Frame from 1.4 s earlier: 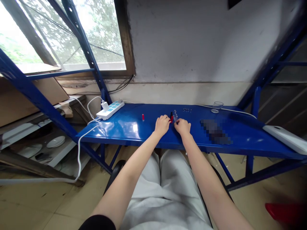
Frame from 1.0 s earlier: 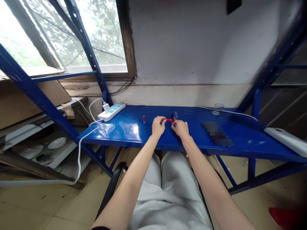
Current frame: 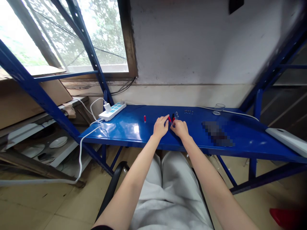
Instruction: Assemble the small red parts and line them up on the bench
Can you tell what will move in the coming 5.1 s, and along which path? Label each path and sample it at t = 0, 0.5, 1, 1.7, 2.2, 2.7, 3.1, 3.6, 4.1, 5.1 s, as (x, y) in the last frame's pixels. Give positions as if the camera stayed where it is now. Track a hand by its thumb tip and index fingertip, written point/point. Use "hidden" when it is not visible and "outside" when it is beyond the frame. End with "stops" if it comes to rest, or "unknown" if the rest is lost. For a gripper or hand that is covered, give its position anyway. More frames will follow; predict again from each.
small red sleeve: (170, 119) (170, 123) (170, 124) (150, 119) stops
small red sleeve: (175, 119) (175, 119) (175, 119) (175, 119) (175, 119) (175, 119) (175, 119) (175, 119) (175, 119) (168, 118)
left hand: (168, 121)/(170, 116) (168, 122)/(170, 121) (168, 122)/(169, 122) (152, 117)/(151, 116) (147, 117)/(148, 116) (147, 117)/(148, 116) (148, 117)/(148, 117) (151, 115)/(150, 112) (171, 122)/(173, 113) (166, 119)/(166, 118)
right hand: (173, 125)/(173, 127) (172, 125)/(173, 126) (172, 125)/(173, 127) (170, 124)/(170, 126) (170, 124)/(170, 127) (170, 124)/(170, 127) (170, 124)/(170, 127) (172, 123)/(172, 127) (180, 122)/(180, 123) (176, 122)/(177, 122)

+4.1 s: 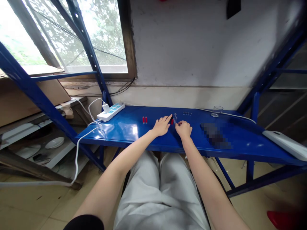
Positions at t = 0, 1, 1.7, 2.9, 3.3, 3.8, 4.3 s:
small red sleeve: (172, 121) (166, 120) (166, 121) (168, 124) (169, 122) (150, 119) (149, 120)
small clear plastic tube: (177, 123) (176, 123) (171, 123) (171, 126) hidden hidden hidden
left hand: (169, 124)/(172, 115) (164, 121)/(164, 119) (164, 121)/(164, 121) (167, 124)/(168, 123) (167, 120)/(167, 120) (149, 116)/(150, 117) (148, 117)/(149, 117)
right hand: (178, 124)/(178, 124) (174, 124)/(176, 124) (172, 125)/(172, 126) stops

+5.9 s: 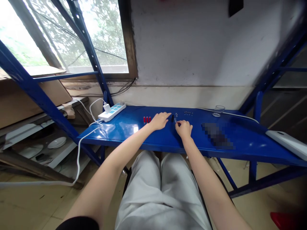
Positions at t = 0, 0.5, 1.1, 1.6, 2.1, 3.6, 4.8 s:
small black sleeve: (173, 118) (173, 120) (169, 122) (165, 121) (165, 120) (167, 120) (167, 119)
small clear plastic tube: (176, 121) (176, 122) (175, 121) (174, 121) (171, 119) (170, 121) (170, 122)
left hand: (167, 120)/(171, 113) (172, 122)/(174, 117) (167, 123)/(167, 122) (163, 122)/(162, 122) (162, 122)/(162, 122) (164, 122)/(165, 117) (165, 125)/(167, 116)
right hand: (178, 123)/(177, 124) (176, 125)/(174, 124) (175, 125)/(173, 123) (174, 124)/(173, 122) (175, 120)/(174, 119) (172, 122)/(171, 119) (170, 123)/(169, 120)

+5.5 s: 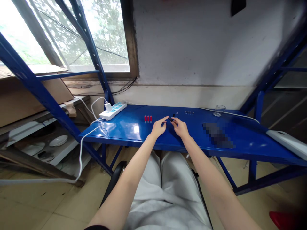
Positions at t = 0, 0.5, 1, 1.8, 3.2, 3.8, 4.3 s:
small black sleeve: (170, 118) (170, 118) (169, 120) (170, 119) (154, 118) stops
left hand: (165, 124)/(169, 116) (164, 123)/(168, 117) (167, 121)/(168, 117) (169, 118)/(169, 119) (151, 114)/(154, 116) stops

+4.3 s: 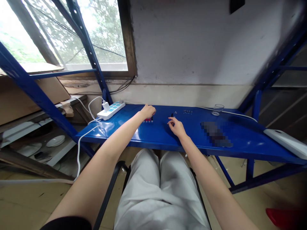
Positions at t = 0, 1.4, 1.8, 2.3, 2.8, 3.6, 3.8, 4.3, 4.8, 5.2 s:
small black sleeve: (172, 115) (173, 118) (170, 117) (165, 119) (165, 119) (165, 119) (165, 119) (167, 117) stops
left hand: (150, 114)/(153, 116) (172, 119)/(174, 113) (168, 117)/(169, 117) (165, 119)/(164, 118) (164, 119)/(164, 118) (164, 120)/(163, 119) (164, 119)/(164, 119) (165, 120)/(165, 115) (167, 124)/(165, 112) (166, 125)/(167, 111)
right hand: (170, 123)/(168, 118) (177, 123)/(174, 119) (173, 122)/(173, 119) (170, 120)/(172, 117) (170, 119)/(172, 117) (177, 114)/(177, 117) (178, 114)/(178, 117) (177, 114)/(177, 117) (170, 118)/(171, 116) (169, 120)/(169, 116)

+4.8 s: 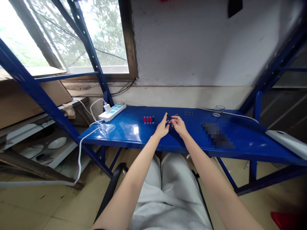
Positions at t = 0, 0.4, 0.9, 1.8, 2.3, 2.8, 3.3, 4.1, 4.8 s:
small black sleeve: (168, 118) (169, 118) (170, 118) (171, 119) (171, 120) (170, 119) (157, 118) (157, 119) hidden
left hand: (168, 126)/(167, 113) (168, 126)/(168, 113) (166, 127)/(170, 114) (166, 126)/(172, 115) (168, 121)/(171, 120) (169, 116)/(170, 116) (155, 116)/(158, 117) (156, 116)/(158, 118) (163, 115)/(165, 115)

